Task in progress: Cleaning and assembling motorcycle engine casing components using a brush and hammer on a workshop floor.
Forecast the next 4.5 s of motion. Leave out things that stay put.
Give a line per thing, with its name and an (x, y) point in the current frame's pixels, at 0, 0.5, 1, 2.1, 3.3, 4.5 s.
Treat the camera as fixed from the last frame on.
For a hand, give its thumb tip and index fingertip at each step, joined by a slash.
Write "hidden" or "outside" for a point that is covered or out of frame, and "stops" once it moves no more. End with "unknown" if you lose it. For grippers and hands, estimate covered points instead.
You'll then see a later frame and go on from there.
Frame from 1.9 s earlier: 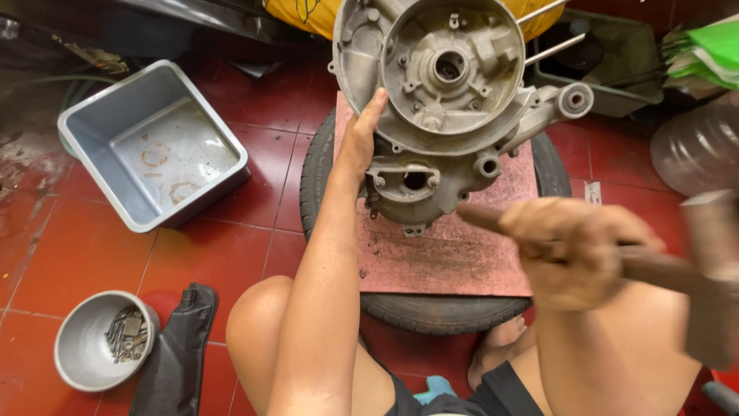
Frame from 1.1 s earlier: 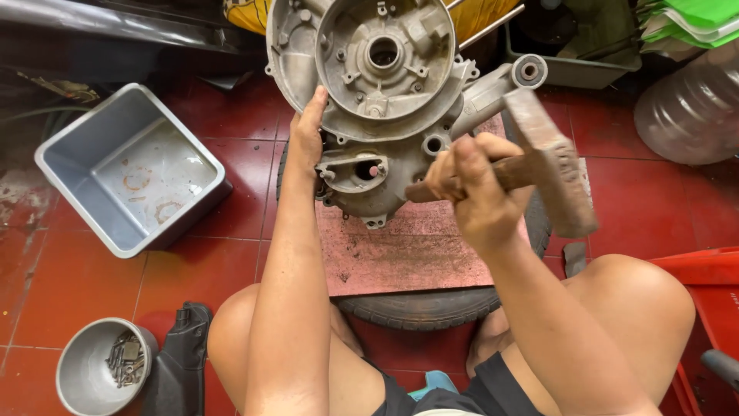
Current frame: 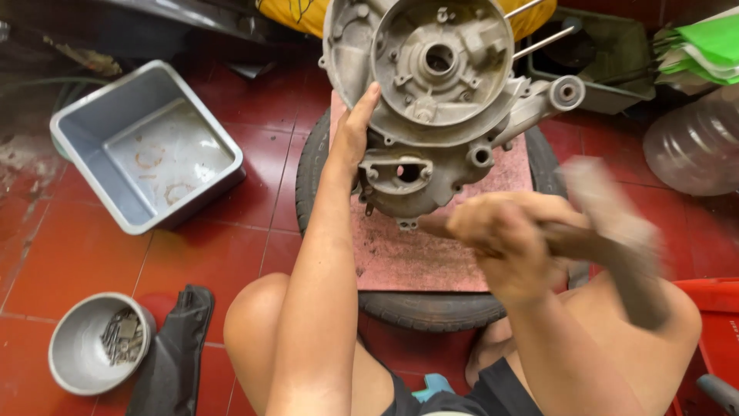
grey aluminium engine casing: (427, 99) (428, 100) (424, 100) (433, 103) (474, 151) (514, 201)
hammer with wooden handle: (572, 240) (569, 237) (535, 242) (523, 190) (530, 213) (547, 280)
left hand: (385, 82)/(365, 75) (373, 90)/(379, 86) (370, 92)/(370, 85) (393, 123)/(373, 110) (439, 218)/(389, 182) (454, 266)/(418, 266)
right hand: (494, 208)/(502, 244) (493, 217)/(506, 220) (480, 222)/(484, 229) (506, 154)/(518, 145) (541, 186)/(532, 193) (566, 253)/(554, 258)

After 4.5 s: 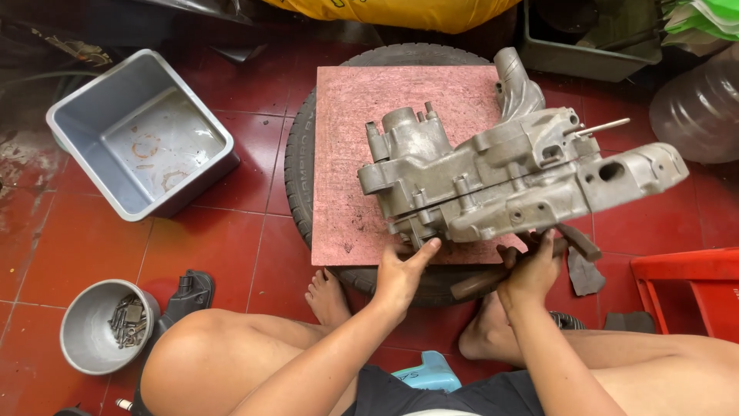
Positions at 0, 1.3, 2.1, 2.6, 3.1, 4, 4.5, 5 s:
grey aluminium engine casing: (502, 179) (438, 152) (391, 105) (384, 117) (394, 117) (446, 100) stops
hammer with wooden handle: (537, 257) (517, 213) (475, 171) (461, 194) (487, 214) outside outside outside
left hand: (443, 244)/(410, 247) (389, 224)/(390, 241) (347, 172)/(348, 187) (338, 160)/(330, 178) (338, 166)/(336, 179) outside outside outside/(726, 404)
right hand: (555, 229)/(544, 234) (500, 186)/(510, 185) (471, 135)/(475, 142) (457, 160)/(469, 157) (480, 184)/(482, 176) outside outside outside

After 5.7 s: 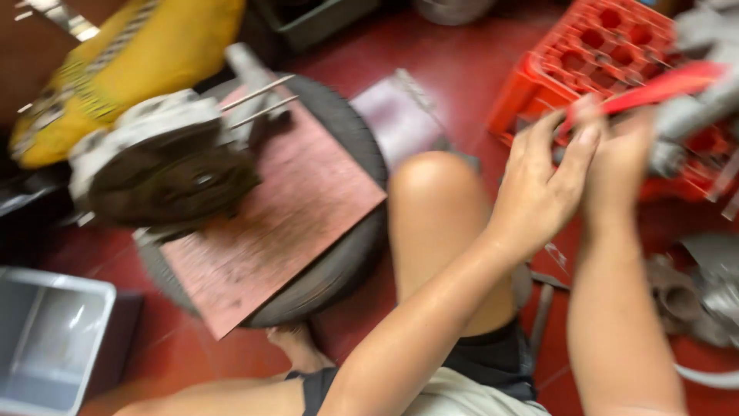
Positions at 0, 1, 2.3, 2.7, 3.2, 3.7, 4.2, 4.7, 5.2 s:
grey aluminium engine casing: (167, 162) (200, 204) (184, 199) (180, 198) (170, 201) (161, 205) (154, 207) (145, 210) (136, 219)
red-handled brush: (652, 92) (126, 234) (121, 232) (131, 208) (145, 197) (163, 190) (154, 209) (156, 222) (195, 238)
left hand: (581, 146)/(553, 118) (22, 226)/outside (129, 231)/(9, 206) (125, 234)/(14, 202) (118, 230)/(2, 206) (118, 231)/outside (121, 230)/outside (114, 237)/(0, 206) (112, 254)/(7, 225)
right hand: (581, 115)/(594, 118) (141, 217)/(126, 216) (129, 222)/(106, 222) (133, 200)/(120, 202) (141, 194)/(136, 197) (155, 194)/(155, 197) (136, 214)/(129, 214) (134, 225)/(128, 226) (172, 231)/(165, 237)

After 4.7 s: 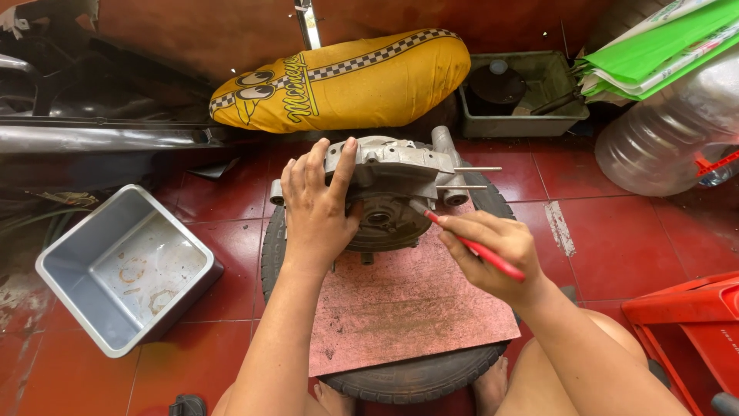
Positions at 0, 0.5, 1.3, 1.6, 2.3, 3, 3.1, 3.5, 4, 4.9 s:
grey aluminium engine casing: (373, 192) (377, 198) (673, 276) stops
red-handled brush: (468, 242) (485, 281) outside outside outside outside stops
left hand: (358, 201)/(354, 142) (361, 217)/(360, 160) (383, 239)/(372, 164) (678, 325)/(714, 276) outside outside (714, 399)/outside (646, 354)/(637, 373) (659, 359)/(649, 375) (686, 410)/(666, 414)
right hand: (444, 228)/(440, 226) (463, 252)/(458, 254) outside outside outside outside outside outside outside outside

